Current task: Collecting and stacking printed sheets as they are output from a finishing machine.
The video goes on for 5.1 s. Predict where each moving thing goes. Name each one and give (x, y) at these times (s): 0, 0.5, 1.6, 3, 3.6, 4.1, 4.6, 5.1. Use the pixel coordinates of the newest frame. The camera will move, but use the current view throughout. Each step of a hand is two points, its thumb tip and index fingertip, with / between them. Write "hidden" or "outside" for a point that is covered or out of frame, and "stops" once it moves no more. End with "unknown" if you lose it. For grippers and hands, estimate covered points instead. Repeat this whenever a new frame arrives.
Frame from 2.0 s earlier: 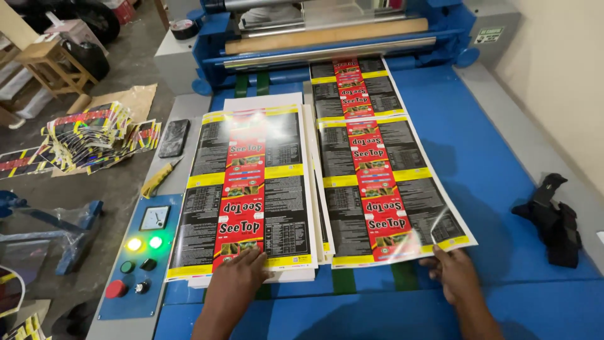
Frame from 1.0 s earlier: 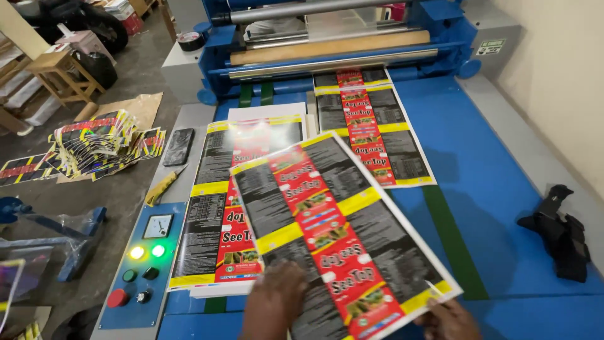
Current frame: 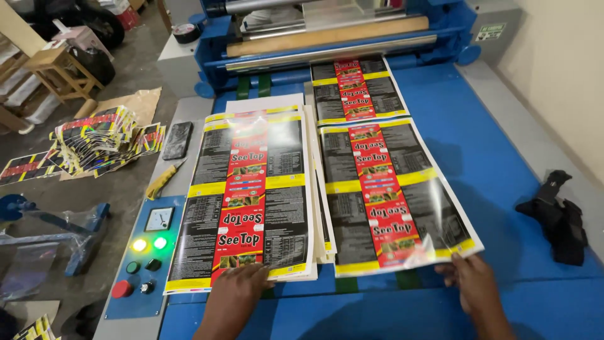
printed SeeTop label sheet: (381, 183) (347, 82) (347, 82) (347, 82) hidden hidden hidden hidden
printed SeeTop label sheet: (245, 186) (243, 181) (401, 220) (349, 72) stops
printed SeeTop label sheet: hidden hidden (247, 184) (335, 209) (395, 216) (378, 175) (364, 136) (364, 136)
printed SeeTop label sheet: hidden hidden hidden (240, 187) (246, 186) (245, 189) (287, 206) (367, 209)
left hand: (268, 282)/(263, 271) (273, 273)/(273, 258) (260, 279)/(262, 265) (301, 290)/(290, 262) (263, 281)/(265, 271) (247, 274)/(248, 264) (349, 304)/(349, 285) (294, 309)/(286, 276)
right hand: (456, 256)/(449, 254) (413, 263)/(409, 252) (497, 320)/(494, 305) (443, 286)/(439, 289) (496, 312)/(495, 297) (459, 246)/(453, 242) (380, 295)/(372, 283) (478, 301)/(473, 302)

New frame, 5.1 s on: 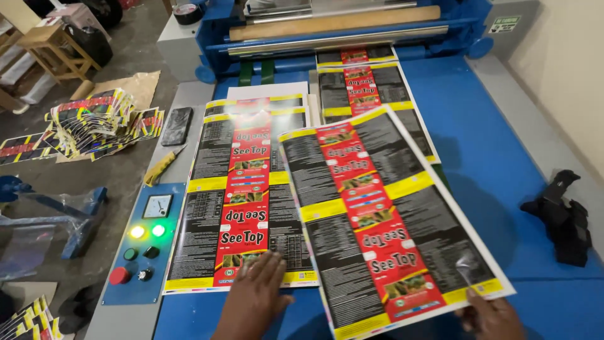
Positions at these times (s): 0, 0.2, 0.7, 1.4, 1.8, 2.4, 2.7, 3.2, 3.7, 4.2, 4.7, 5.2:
printed SeeTop label sheet: (366, 199) (393, 207) (389, 197) (361, 73) (361, 73) (361, 73) (361, 73) (361, 73) (361, 73) (361, 73) hidden hidden
printed SeeTop label sheet: (247, 181) (247, 181) (247, 179) (250, 171) (307, 197) (404, 209) (389, 197) (378, 145) stops
printed SeeTop label sheet: hidden hidden hidden hidden (221, 181) (247, 174) (248, 175) (250, 179) (297, 202) (389, 204) (389, 198) (354, 58)
printed SeeTop label sheet: hidden hidden hidden hidden hidden hidden hidden hidden (240, 148) (240, 148) (240, 148) (247, 163)
left hand: (291, 295)/(284, 263) (271, 284)/(271, 262) (269, 282)/(267, 272) (278, 266)/(280, 252) (343, 302)/(337, 276) (257, 268)/(260, 255) (259, 265)/(259, 257) (265, 267)/(267, 250) (350, 298)/(345, 273) (282, 275)/(264, 242) (269, 261)/(262, 241) (269, 257)/(269, 244)
right hand: (470, 292)/(465, 293) (493, 308)/(490, 297) (467, 291)/(462, 288) (411, 271)/(406, 257) (396, 276)/(392, 272) (497, 306)/(496, 295) (468, 285)/(465, 287) (445, 250)/(442, 242) (398, 277)/(391, 277) (488, 303)/(483, 296) (471, 292)/(468, 286) (445, 261)/(443, 251)

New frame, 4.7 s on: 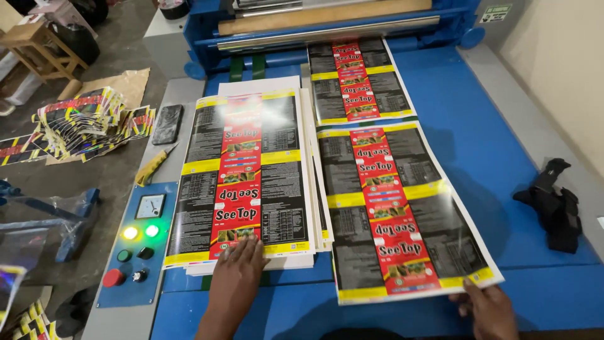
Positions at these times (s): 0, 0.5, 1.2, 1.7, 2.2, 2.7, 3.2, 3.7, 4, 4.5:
printed SeeTop label sheet: (384, 195) (346, 54) (346, 54) (346, 54) (346, 54) (346, 54) (346, 54) (346, 54) hidden hidden
printed SeeTop label sheet: (240, 162) (242, 163) (336, 195) (396, 207) (382, 182) (370, 143) (349, 64) stops
printed SeeTop label sheet: hidden hidden (235, 158) (242, 163) (242, 166) (242, 167) (288, 187) (393, 197) (389, 199) (349, 54)
printed SeeTop label sheet: hidden hidden hidden hidden hidden hidden (206, 159) (206, 159) (241, 162) (242, 164)
left hand: (266, 261)/(258, 241) (265, 257)/(265, 244) (279, 254)/(266, 229) (258, 258)/(255, 238) (248, 248)/(247, 240) (251, 254)/(252, 238) (350, 292)/(345, 268) (287, 264)/(269, 236) (260, 255)/(263, 240) (263, 255)/(263, 240)
right hand: (467, 284)/(464, 278) (441, 254)/(439, 244) (438, 272)/(435, 275) (486, 298)/(482, 288) (457, 258)/(452, 257) (429, 206)/(427, 199) (374, 267)/(367, 262) (479, 294)/(475, 282) (468, 290)/(463, 283) (442, 241)/(437, 235)

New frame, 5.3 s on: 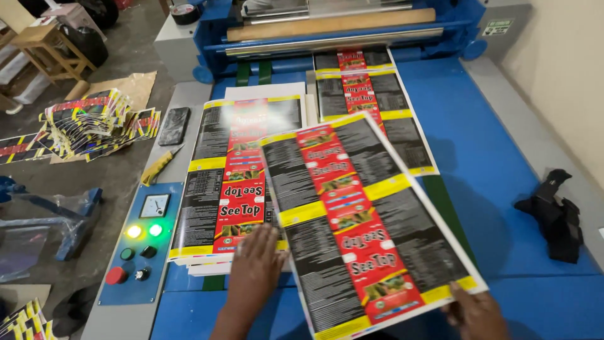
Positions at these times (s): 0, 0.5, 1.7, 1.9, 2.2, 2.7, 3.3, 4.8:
printed SeeTop label sheet: (345, 203) (394, 217) (369, 122) (369, 122) (369, 122) (369, 122) (369, 122) hidden
printed SeeTop label sheet: (244, 161) (247, 169) (306, 199) (342, 203) (390, 207) (387, 207) (351, 69) (351, 69)
printed SeeTop label sheet: hidden hidden (231, 169) (231, 169) (231, 169) (251, 166) (243, 180) (387, 203)
printed SeeTop label sheet: hidden hidden hidden hidden hidden hidden (239, 112) (248, 170)
left hand: (288, 257)/(280, 235) (261, 260)/(261, 246) (353, 299)/(346, 272) (294, 259)/(285, 236) (280, 268)/(268, 244) (263, 254)/(262, 246) (296, 275)/(297, 257) (262, 254)/(260, 242)
right hand: (453, 286)/(449, 287) (488, 314)/(485, 305) (393, 282)/(388, 283) (437, 287)/(434, 290) (482, 307)/(479, 303) (469, 302)/(467, 300) (431, 269)/(428, 257) (475, 299)/(471, 303)

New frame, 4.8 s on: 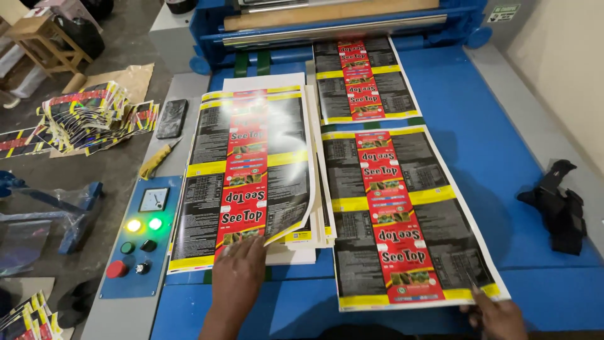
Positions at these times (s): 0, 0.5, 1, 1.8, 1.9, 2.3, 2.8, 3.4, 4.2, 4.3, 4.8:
printed SeeTop label sheet: (388, 200) (353, 73) (353, 73) (353, 73) (353, 73) (353, 73) (353, 73) (353, 73) hidden hidden hidden
printed SeeTop label sheet: (246, 164) (245, 167) (290, 193) (401, 208) (395, 206) (378, 166) (355, 61) stops
printed SeeTop label sheet: hidden hidden (204, 157) (245, 159) (244, 161) (244, 159) (273, 187) (354, 196) (387, 193) (383, 177) (353, 57)
printed SeeTop label sheet: hidden hidden hidden hidden hidden hidden (201, 158) (201, 158) (245, 162) (248, 163) (259, 177)
left hand: (262, 248)/(260, 237) (268, 253)/(268, 238) (353, 288)/(345, 265) (271, 248)/(269, 237) (269, 247)/(268, 238) (268, 247)/(268, 239) (334, 283)/(337, 265) (281, 254)/(271, 225) (267, 246)/(266, 237) (272, 247)/(271, 239) (306, 271)/(305, 256)
right hand: (474, 289)/(470, 293) (451, 237)/(448, 229) (385, 267)/(380, 266) (493, 302)/(490, 291) (486, 298)/(482, 287) (449, 238)/(444, 239) (382, 276)/(378, 255) (465, 277)/(461, 274) (473, 279)/(467, 278) (460, 251)/(455, 252) (409, 259)/(406, 247)

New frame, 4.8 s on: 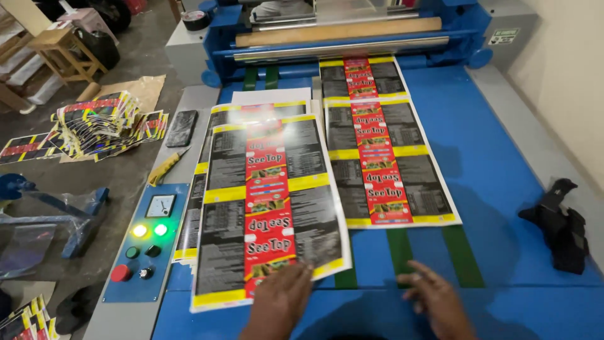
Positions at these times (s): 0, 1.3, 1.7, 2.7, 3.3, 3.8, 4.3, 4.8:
printed SeeTop label sheet: (267, 188) (395, 213) (383, 176) (360, 71) stops
printed SeeTop label sheet: (250, 114) (254, 173) (252, 174) (359, 202) (399, 217) (384, 171) (372, 132) (372, 132)
printed SeeTop label sheet: hidden hidden hidden (253, 164) (252, 168) (253, 171) (281, 198) (373, 210)
left hand: (310, 283)/(309, 268) (277, 261)/(275, 252) (276, 261)/(274, 250) (292, 263)/(281, 232) (270, 258)/(271, 249) (274, 261)/(274, 251) (338, 305)/(340, 285) (297, 260)/(289, 237)
right hand: (413, 276)/(410, 264) (485, 304)/(480, 303) (462, 253)/(457, 250) (470, 293)/(468, 294) (502, 321)/(500, 309) (461, 241)/(455, 238) (376, 301)/(370, 282) (474, 314)/(469, 309)

